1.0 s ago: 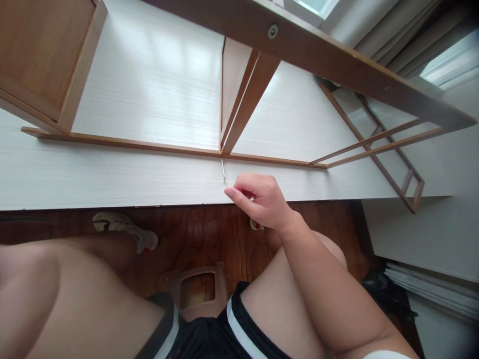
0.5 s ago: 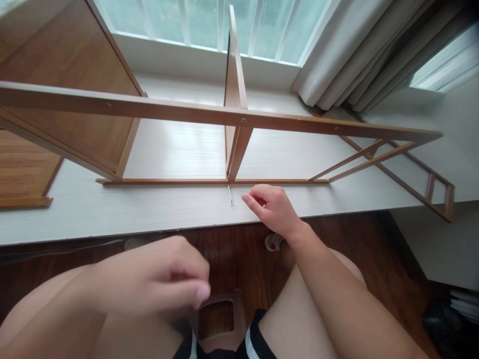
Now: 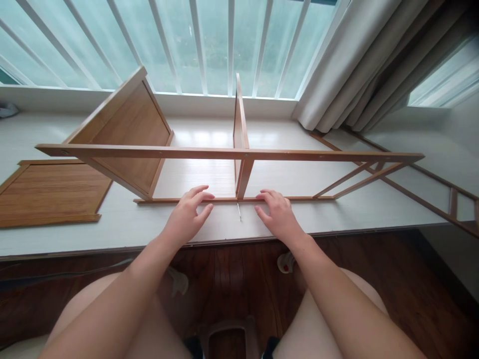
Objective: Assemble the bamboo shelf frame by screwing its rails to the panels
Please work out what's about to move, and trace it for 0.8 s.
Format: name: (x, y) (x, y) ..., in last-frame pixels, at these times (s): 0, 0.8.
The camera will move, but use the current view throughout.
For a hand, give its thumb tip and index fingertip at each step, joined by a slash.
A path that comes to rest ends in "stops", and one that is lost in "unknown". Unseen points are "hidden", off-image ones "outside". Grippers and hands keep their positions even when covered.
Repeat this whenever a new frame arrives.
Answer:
partly assembled bamboo shelf frame: (244, 165) (246, 174)
left hand: (212, 206)/(215, 202) (214, 219)/(218, 211)
right hand: (258, 207)/(257, 200) (260, 220)/(257, 212)

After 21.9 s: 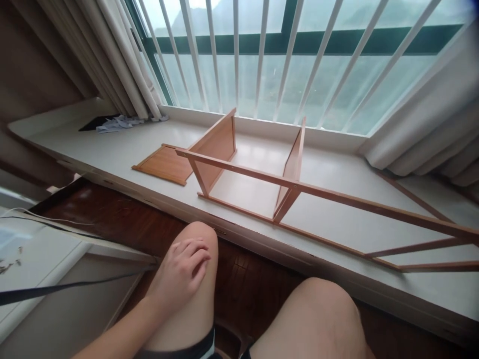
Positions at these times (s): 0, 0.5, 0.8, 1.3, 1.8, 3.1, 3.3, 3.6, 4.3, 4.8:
small metal hex key: hidden hidden hidden hidden (262, 266) (265, 255) stops
partly assembled bamboo shelf frame: (288, 191) (288, 191) (288, 191) (288, 191) (283, 200) (283, 212) stops
left hand: (204, 262)/(210, 261) (217, 254)/(221, 255) (224, 245)/(228, 241) (250, 230)/(257, 221) (246, 234)/(250, 232) (265, 256)/(264, 261) (265, 256)/(265, 260) stops

